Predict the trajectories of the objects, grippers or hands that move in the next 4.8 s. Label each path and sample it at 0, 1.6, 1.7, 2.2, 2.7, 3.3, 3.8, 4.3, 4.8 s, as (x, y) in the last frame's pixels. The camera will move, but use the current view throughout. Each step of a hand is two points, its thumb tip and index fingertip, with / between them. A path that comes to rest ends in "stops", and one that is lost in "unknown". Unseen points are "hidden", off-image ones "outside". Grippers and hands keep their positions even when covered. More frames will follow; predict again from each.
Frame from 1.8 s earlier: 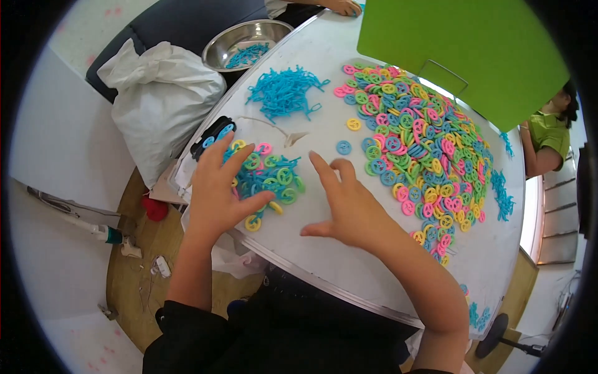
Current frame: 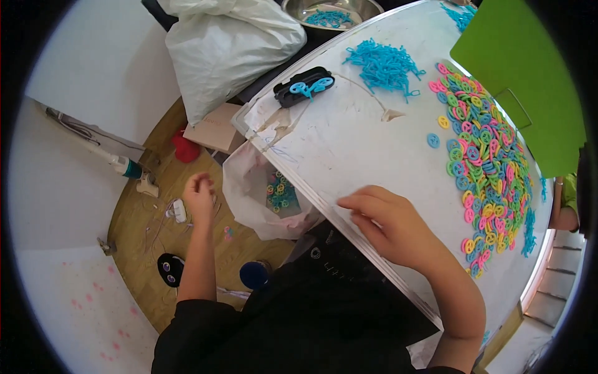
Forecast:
toy bicycle with blue wheels: (311, 88) (311, 88) (311, 88) (310, 84) (296, 51) hidden hidden hidden hidden
pile of blue plastic bicycle frames: (383, 65) (383, 65) (383, 65) (383, 65) (383, 65) (383, 65) (383, 65) (378, 121) (365, 152)
left hand: (211, 181)/(213, 176) (257, 193)/(253, 181) (265, 198)/(262, 183) (309, 91)/(300, 81) (302, 79)/(293, 74) (292, 221)/(281, 206) (415, 58)/(388, 27) (396, 124)/(394, 93) (424, 91)/(421, 69)
right hand: (357, 218)/(343, 204) (368, 271)/(362, 252) (390, 288)/(386, 269) (420, 296)/(419, 279) (422, 291)/(423, 273) (422, 288)/(422, 271) (422, 279)/(422, 263) stops

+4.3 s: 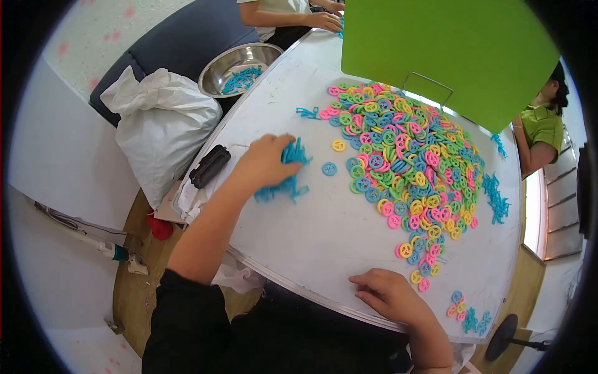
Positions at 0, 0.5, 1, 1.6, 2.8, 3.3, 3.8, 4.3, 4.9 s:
pile of blue plastic bicycle frames: (282, 170) (281, 200) (290, 201) (296, 210) stops
pile of colorful plastic wheels: (409, 155) (409, 155) (409, 155) (410, 158) (413, 183) (411, 171) stops
blue plastic bicycle frame: hidden hidden hidden hidden hidden (322, 258) (337, 272) (385, 255) (394, 249)
pink plastic wheel: hidden hidden hidden hidden hidden hidden (368, 264) (396, 257) (410, 244)
left hand: (296, 168)/(291, 139) (316, 124)/(311, 103) (301, 207)/(302, 174) (363, 111)/(346, 87) (368, 239)/(376, 210) (315, 277)/(322, 261) (323, 285)/(332, 276) (383, 245)/(384, 236) (392, 245)/(396, 236)
right hand: (360, 295)/(354, 281) (361, 292)/(354, 278) (360, 292)/(353, 279) (443, 207)/(457, 186) (405, 267)/(408, 238) (380, 290)/(380, 277) (376, 274)/(375, 260) (395, 260)/(395, 253) (411, 243)/(409, 239)

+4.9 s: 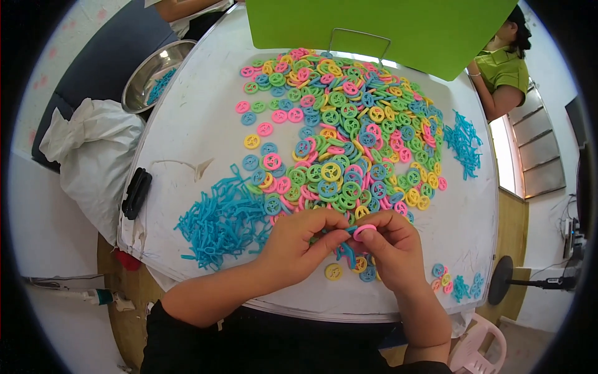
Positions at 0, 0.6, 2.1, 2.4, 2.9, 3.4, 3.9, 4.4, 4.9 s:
blue plastic bicycle frame: (346, 242) (348, 251) (342, 245) (330, 248) (343, 247) (308, 194) (322, 211) (325, 219) (348, 234)
pink plastic wheel: (365, 233) (364, 237) (359, 234) (347, 225) (330, 224) (312, 224) (294, 223) (296, 227) (332, 258)
pink plastic wheel: hidden hidden hidden hidden hidden (343, 249) (337, 240) (351, 237) (368, 233)
left hand: (342, 238)/(345, 226) (345, 249)/(349, 238) (337, 238)/(338, 231) (331, 227)/(328, 221) (342, 261)/(351, 234) (312, 205)/(313, 191) (320, 219)/(325, 202) (325, 224)/(329, 208) (346, 242)/(348, 229)
right hand: (365, 232)/(362, 226) (366, 229)/(365, 228) (358, 249)/(359, 218) (344, 267)/(335, 257) (359, 253)/(357, 244) (358, 251)/(354, 239) (344, 253)/(344, 244) (343, 249)/(338, 238) (369, 231)/(366, 226)

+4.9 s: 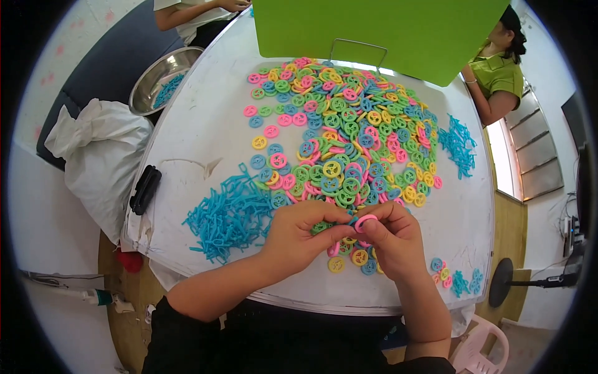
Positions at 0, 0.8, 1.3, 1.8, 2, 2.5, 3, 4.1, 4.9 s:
blue plastic bicycle frame: (349, 225) (342, 231) (340, 233) (347, 232) (253, 214) hidden hidden hidden hidden
pink plastic wheel: (334, 248) hidden hidden hidden (254, 255) (173, 276) hidden hidden hidden
pink plastic wheel: (366, 223) (361, 229) (358, 231) (357, 227) (282, 211) hidden hidden hidden hidden
green plastic wheel: hidden hidden hidden hidden hidden hidden (327, 242) (345, 263) (349, 248)
left hand: (347, 232)/(348, 221) (345, 242)/(346, 204) (341, 244)/(338, 216) (340, 238)/(341, 214) (259, 240)/(245, 204) (173, 269)/(166, 259) (231, 321)/(233, 310) (329, 285)/(331, 249) (332, 269)/(329, 246)
right hand: (368, 221)/(365, 217) (362, 231)/(359, 212) (356, 243)/(353, 218) (363, 232)/(362, 199) (371, 234)/(372, 197) (361, 241)/(355, 229) (333, 253)/(335, 240) (348, 265)/(341, 257) (346, 249)/(348, 243)

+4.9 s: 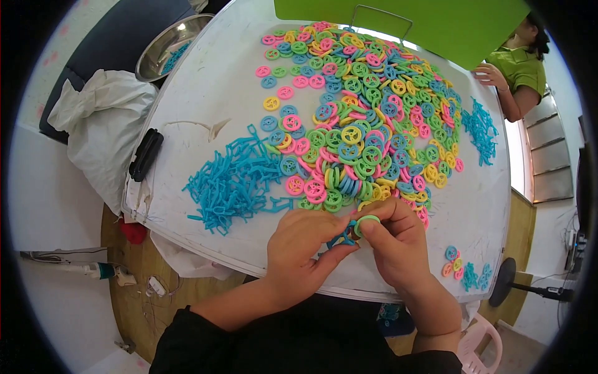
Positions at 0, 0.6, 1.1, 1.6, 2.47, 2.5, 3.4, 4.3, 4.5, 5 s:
blue plastic bicycle frame: (343, 237) (341, 240) (341, 242) (349, 246) (347, 240) (345, 239) (320, 250) (324, 242) (339, 236) (347, 236)
green plastic wheel: (367, 225) (364, 226) (361, 227) (361, 238) (359, 230) (358, 228) (342, 256) (338, 250) (346, 247) (348, 245)
green plastic wheel: hidden hidden hidden hidden hidden hidden hidden (362, 224) (353, 232) (357, 229)
left hand: (345, 248)/(345, 221) (343, 245)/(342, 221) (349, 253)/(341, 224) (349, 258)/(348, 236) (343, 254)/(341, 235) (342, 251)/(339, 232) (309, 246)/(311, 234) (319, 242)/(321, 233) (328, 240)/(331, 228) (336, 241)/(336, 233)
right hand: (364, 226)/(366, 220) (359, 225)/(363, 220) (358, 227)/(361, 222) (367, 224)/(365, 207) (363, 238)/(352, 218) (363, 236)/(353, 215) (351, 260)/(350, 239) (365, 232)/(362, 219) (354, 235)/(354, 223) (357, 228)/(356, 222)

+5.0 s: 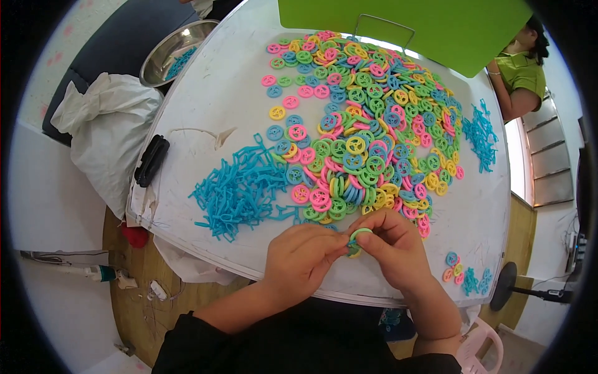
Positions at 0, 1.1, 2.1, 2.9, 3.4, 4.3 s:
blue plastic bicycle frame: (351, 243) (347, 252) (163, 263) hidden hidden hidden
green plastic wheel: (352, 252) (346, 261) (168, 270) hidden hidden hidden
green plastic wheel: (361, 237) (356, 248) hidden hidden hidden hidden
blue plastic bicycle frame: hidden (287, 213) (287, 213) (287, 213) (305, 223) (343, 242)
green plastic wheel: hidden hidden hidden hidden (360, 213) (365, 234)
left hand: (341, 248)/(340, 240) (338, 254)/(334, 243) (163, 248)/(161, 245) (162, 248)/(159, 248) (283, 229)/(294, 207) (341, 240)/(347, 227)
right hand: (361, 235)/(359, 229) (354, 259)/(352, 233) (362, 226)/(354, 211) (354, 221)/(341, 204) (369, 220)/(361, 205) (366, 239)/(364, 230)

